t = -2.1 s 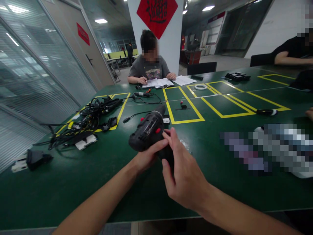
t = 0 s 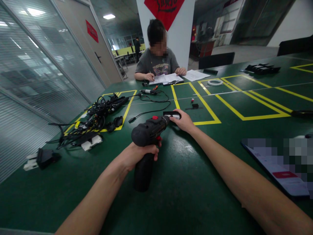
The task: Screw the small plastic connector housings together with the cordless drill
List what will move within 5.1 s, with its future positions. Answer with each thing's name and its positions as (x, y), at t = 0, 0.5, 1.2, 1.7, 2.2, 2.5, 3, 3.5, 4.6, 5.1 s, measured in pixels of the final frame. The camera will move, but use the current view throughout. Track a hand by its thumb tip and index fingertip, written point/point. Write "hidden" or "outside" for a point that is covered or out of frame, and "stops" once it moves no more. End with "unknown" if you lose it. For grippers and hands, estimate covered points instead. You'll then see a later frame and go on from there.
black and red cordless drill: (147, 143) (156, 146) (147, 144) (148, 145) stops
left hand: (159, 151)/(161, 142) (169, 154)/(167, 149) (160, 150)/(162, 144) (162, 151)/(163, 145) (164, 151)/(163, 148) stops

